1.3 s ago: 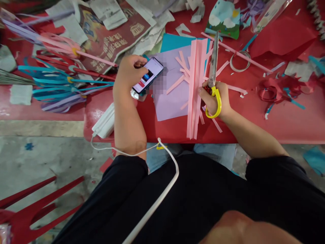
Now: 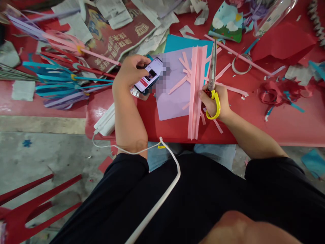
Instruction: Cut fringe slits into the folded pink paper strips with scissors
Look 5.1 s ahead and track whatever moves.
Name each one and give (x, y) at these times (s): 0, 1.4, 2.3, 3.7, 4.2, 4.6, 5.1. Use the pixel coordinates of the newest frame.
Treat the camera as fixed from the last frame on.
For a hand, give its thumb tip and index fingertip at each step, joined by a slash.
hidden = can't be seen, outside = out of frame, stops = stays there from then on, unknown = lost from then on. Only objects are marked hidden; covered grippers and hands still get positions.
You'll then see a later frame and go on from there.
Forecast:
yellow-handled scissors: (212, 88) (211, 88) (211, 89) (210, 91) (210, 91) (221, 80) (222, 77)
folded pink paper strip: (197, 91) (196, 92) (196, 93) (194, 94) (194, 94) (203, 86) (203, 80)
left hand: (147, 76)/(151, 63) (148, 74)/(152, 64) (144, 74)/(149, 63) (151, 75)/(146, 66) (148, 60)/(141, 55) (183, 61)/(184, 66) (209, 88)/(202, 78)
right hand: (196, 90)/(203, 97) (196, 92)/(203, 97) (196, 93)/(202, 98) (194, 95)/(202, 99) (195, 95)/(202, 99) (200, 82)/(208, 89) (203, 77)/(209, 86)

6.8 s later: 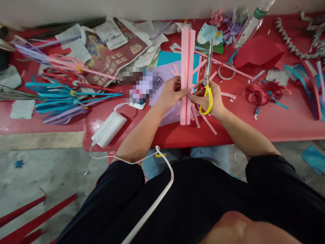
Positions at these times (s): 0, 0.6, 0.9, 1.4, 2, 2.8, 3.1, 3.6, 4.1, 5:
yellow-handled scissors: (207, 83) (213, 77) (217, 73) (188, 89) (187, 98) (188, 98) (188, 99) stops
folded pink paper strip: (187, 77) (188, 76) (189, 70) (138, 47) (134, 50) (146, 46) (149, 46) (151, 48) (151, 51) (160, 55)
left hand: (194, 90)/(187, 84) (194, 101)/(196, 90) (195, 100)/(194, 87) (167, 70)/(163, 61) (159, 64)/(152, 64) (177, 77)/(172, 76) (176, 77)/(173, 76) (177, 77)/(172, 79) (177, 80)/(173, 80) (181, 86)/(177, 81)
right hand: (185, 97)/(196, 89) (189, 88)/(202, 83) (196, 78)/(205, 79) (187, 107)/(184, 91) (184, 112)/(185, 103) (182, 106)/(186, 105) (184, 106)/(186, 106) (184, 107)/(185, 107) (183, 106)/(186, 108) (186, 119)/(185, 108)

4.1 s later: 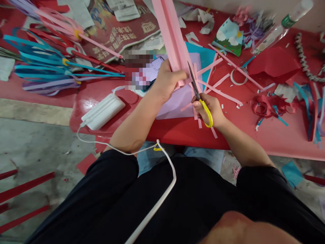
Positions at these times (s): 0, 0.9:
folded pink paper strip: (171, 33) (180, 40)
left hand: (191, 73)/(186, 72) (194, 81)/(190, 75)
right hand: (192, 103)/(193, 105) (193, 118)/(192, 106)

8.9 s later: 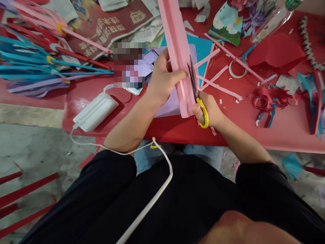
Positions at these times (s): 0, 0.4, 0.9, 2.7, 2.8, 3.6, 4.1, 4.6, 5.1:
folded pink paper strip: (178, 56) (184, 58) (188, 58) (179, 65) (180, 65) (181, 66) (182, 69) (187, 75) (187, 74)
left hand: (187, 74)/(183, 58) (193, 79)/(188, 64) (194, 82)/(190, 66) (185, 75)/(181, 61) (185, 75)/(182, 61) (188, 74)/(184, 59) (187, 75)/(183, 61) (188, 82)/(188, 65) (190, 82)/(189, 65)
right hand: (189, 107)/(197, 106) (187, 109)/(197, 103) (188, 103)/(197, 101) (183, 117)/(193, 104) (183, 117)/(195, 104) (182, 112)/(199, 104) (182, 119)/(192, 103) (181, 118)/(189, 96) (178, 111)/(195, 100)

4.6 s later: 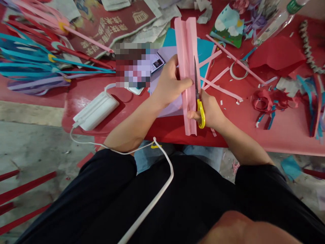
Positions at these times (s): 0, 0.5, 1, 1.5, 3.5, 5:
folded pink paper strip: (188, 76) (189, 75) (182, 77) (188, 85) (196, 79) (191, 82)
left hand: (190, 82)/(190, 66) (192, 83)/(191, 66) (183, 69)/(182, 57) (187, 77)/(186, 64) (142, 60)/(146, 53) (149, 68)/(148, 54)
right hand: (182, 118)/(190, 97) (179, 111)/(196, 101) (181, 118)/(195, 104) (182, 119)/(190, 99) (188, 98)/(199, 98) (184, 99)/(197, 99)

